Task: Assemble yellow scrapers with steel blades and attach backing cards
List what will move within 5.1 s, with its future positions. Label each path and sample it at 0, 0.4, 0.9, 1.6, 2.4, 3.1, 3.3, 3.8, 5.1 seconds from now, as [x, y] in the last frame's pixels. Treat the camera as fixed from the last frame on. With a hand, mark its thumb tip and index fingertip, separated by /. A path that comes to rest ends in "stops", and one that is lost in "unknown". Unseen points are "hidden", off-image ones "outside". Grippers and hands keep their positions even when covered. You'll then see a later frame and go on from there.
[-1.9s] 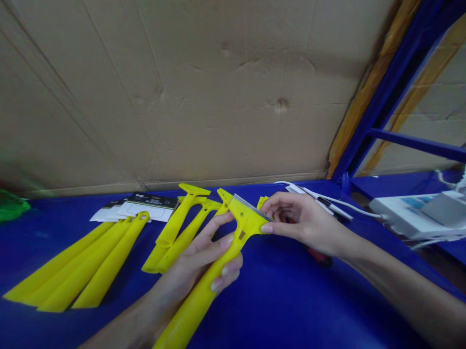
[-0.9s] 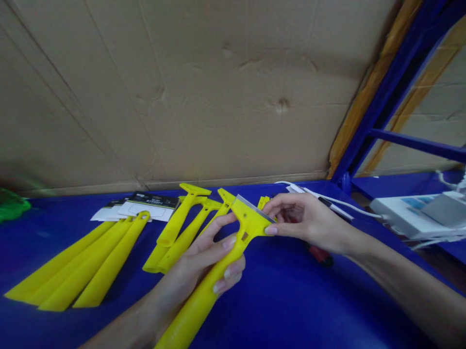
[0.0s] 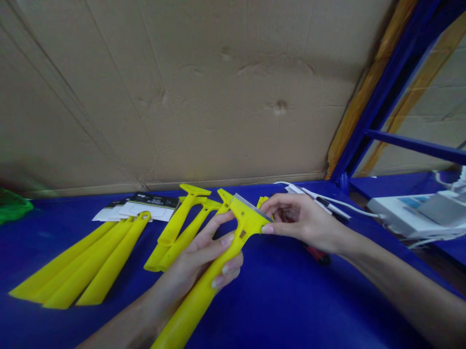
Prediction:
yellow scraper with steel blade: [215, 274] [215, 271] [216, 272] [218, 272] [216, 271] [211, 269] [213, 270] [222, 243] [224, 244]
left hand: [240, 234]/[238, 219] [240, 235]/[241, 220] [237, 235]/[240, 221] [240, 236]/[241, 226] [233, 237]/[240, 226] [234, 230]/[236, 220] [236, 231]/[236, 221] [227, 250]/[256, 233] [216, 251]/[252, 235]
right hand: [258, 235]/[258, 220] [258, 235]/[257, 220] [257, 235]/[257, 219] [257, 236]/[260, 222] [259, 236]/[253, 216] [264, 225]/[261, 230] [264, 224]/[262, 233] [268, 212]/[270, 208] [252, 252]/[262, 247]

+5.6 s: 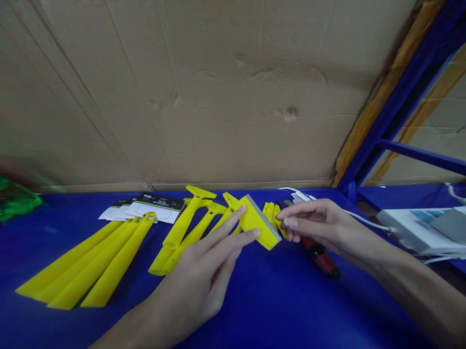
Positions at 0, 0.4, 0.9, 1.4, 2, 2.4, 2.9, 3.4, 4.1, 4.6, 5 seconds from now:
yellow scraper with steel blade: [232, 242] [206, 270] [211, 273] [214, 276] [202, 269] [209, 274] [220, 280] [221, 282] [218, 286] [224, 282] [215, 274]
small silver screw: hidden hidden hidden hidden [245, 217] [254, 223] hidden hidden hidden [273, 243] [258, 227]
small silver screw: hidden hidden hidden hidden hidden [265, 231] [256, 223] hidden hidden hidden [243, 216]
left hand: [233, 249]/[257, 233] [226, 229]/[230, 215] [231, 239]/[238, 224] [237, 240]/[244, 227] [225, 227]/[224, 215] [233, 232]/[233, 218] [249, 238]/[248, 228] [250, 243]/[250, 233] [249, 245]/[250, 236] [249, 245]/[252, 235] [238, 236]/[236, 224]
right hand: [278, 226]/[277, 227] [271, 224]/[277, 220] [266, 235]/[265, 235] [264, 240]/[263, 207] [273, 238]/[262, 246] [272, 231]/[273, 238] [265, 221]/[282, 234] [271, 225]/[274, 244] [264, 227]/[265, 231] [255, 229]/[257, 218] [290, 219]/[301, 223]

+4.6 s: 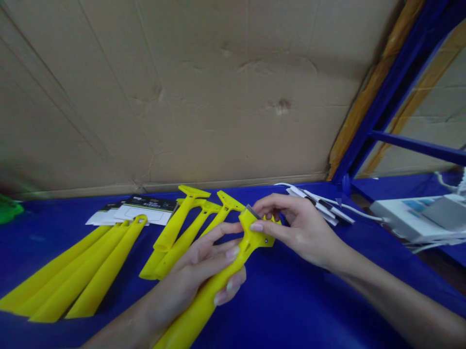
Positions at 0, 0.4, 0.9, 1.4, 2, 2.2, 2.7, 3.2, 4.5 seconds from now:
yellow scraper with steel blade: [216, 284] [207, 276] [203, 273] [194, 279] [196, 276] [199, 272] [207, 280] [207, 285] [206, 279]
red and black screwdriver: [299, 230] [299, 230] [307, 222] [299, 222] [294, 222] [293, 209] [293, 209] [283, 218] [292, 213]
small silver screw: [267, 240] [251, 225] [245, 222] [236, 218] [231, 215] [230, 211] [234, 214] hidden [233, 216]
small silver screw: hidden [235, 215] [230, 213] [220, 210] [217, 206] [217, 205] [227, 211] hidden hidden
left hand: [241, 245]/[246, 233] [230, 235]/[229, 223] [224, 232]/[224, 222] [219, 230]/[215, 218] [218, 227]/[212, 214] [219, 227]/[210, 214] [230, 228]/[219, 216] [228, 232]/[220, 222] [234, 229]/[220, 215]
right hand: [247, 228]/[250, 216] [285, 215]/[295, 218] [300, 225]/[306, 222] [310, 223]/[300, 214] [309, 225]/[304, 207] [310, 201]/[308, 204] [311, 194]/[307, 202] [306, 197]/[306, 206] [310, 205]/[307, 198]

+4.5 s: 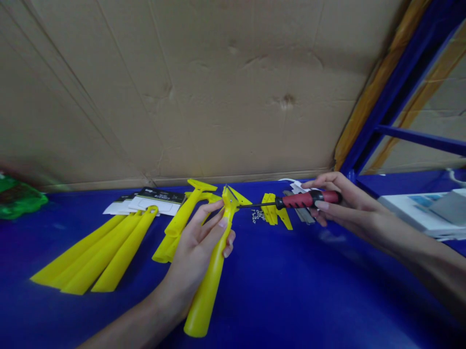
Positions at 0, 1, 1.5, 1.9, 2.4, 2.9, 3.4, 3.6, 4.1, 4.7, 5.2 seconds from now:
small silver screw: [239, 206] [242, 208] [242, 206] [240, 206] [238, 206] [238, 206] [238, 206] [239, 209] [242, 213] [243, 214] hidden
left hand: [240, 216]/[226, 205] [239, 217]/[228, 206] [237, 217]/[228, 204] [237, 216]/[227, 202] [236, 215]/[225, 202] [237, 216]/[228, 204] [234, 215]/[226, 204] [237, 217]/[226, 205] [231, 219]/[223, 206] [231, 221]/[225, 208] [239, 218]/[224, 202]
right hand: [313, 196]/[310, 190] [317, 185]/[315, 193] [315, 184]/[315, 196] [316, 185]/[316, 197] [311, 192]/[306, 199] [311, 190]/[306, 199] [304, 209]/[300, 201] [302, 206]/[297, 201] [315, 206]/[312, 199] [311, 208]/[310, 196] [322, 184]/[318, 192]

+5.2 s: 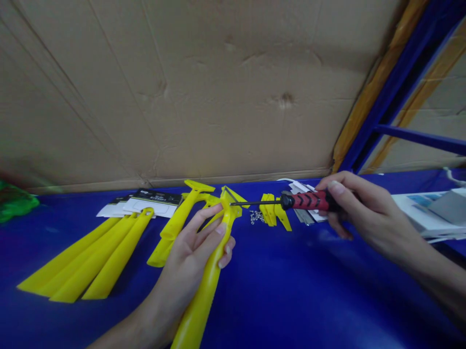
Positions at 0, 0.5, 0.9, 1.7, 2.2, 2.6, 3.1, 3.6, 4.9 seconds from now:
small silver screw: [231, 204] [232, 205] [230, 202] [225, 198] [227, 202] [228, 203] [230, 203] [224, 199] [222, 200]
left hand: [236, 221]/[222, 204] [236, 222]/[224, 206] [234, 220]/[223, 204] [227, 216]/[219, 202] [230, 220]/[220, 205] [235, 221]/[221, 207] [234, 220]/[220, 207] [233, 219]/[218, 207] [226, 218]/[216, 206]
right hand: [322, 185]/[317, 193] [324, 182]/[316, 192] [324, 182]/[319, 187] [322, 194]/[321, 186] [324, 184]/[323, 191] [326, 179]/[325, 191] [326, 182]/[322, 192] [318, 195]/[312, 191] [314, 202]/[308, 191]

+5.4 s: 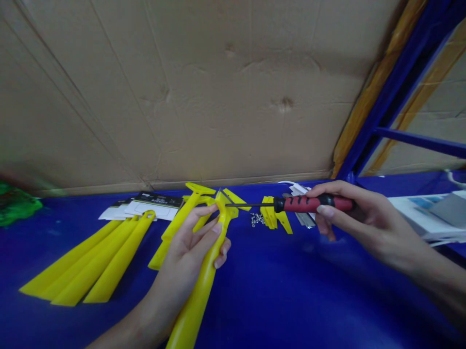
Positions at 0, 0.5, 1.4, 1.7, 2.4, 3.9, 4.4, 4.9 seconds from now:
yellow scraper with steel blade: [203, 273] [206, 274] [199, 261] [215, 259] [247, 226] [250, 217] [218, 203] [214, 195]
red and black screwdriver: [290, 205] [294, 208] [316, 188] [314, 208] [310, 232] stops
black and white backing card: hidden hidden hidden hidden hidden [353, 183] [291, 219] [286, 226]
small silver screw: hidden hidden hidden hidden [284, 192] [257, 163] [201, 167] [188, 161]
small silver screw: [226, 206] [228, 206] hidden hidden [268, 181] [233, 167] [184, 186] [175, 187]
left hand: [230, 222]/[218, 210] [237, 223]/[223, 212] [225, 211]/[213, 194] [249, 208]/[232, 195] [276, 192]/[266, 180] [245, 179]/[255, 177] [219, 173]/[222, 167] [204, 184]/[205, 175]
right hand: [312, 207]/[305, 199] [309, 214]/[304, 199] [322, 187]/[317, 186] [310, 219]/[298, 207] [306, 212]/[303, 209] [352, 180]/[353, 176] [296, 222]/[294, 213] [294, 223]/[296, 215]

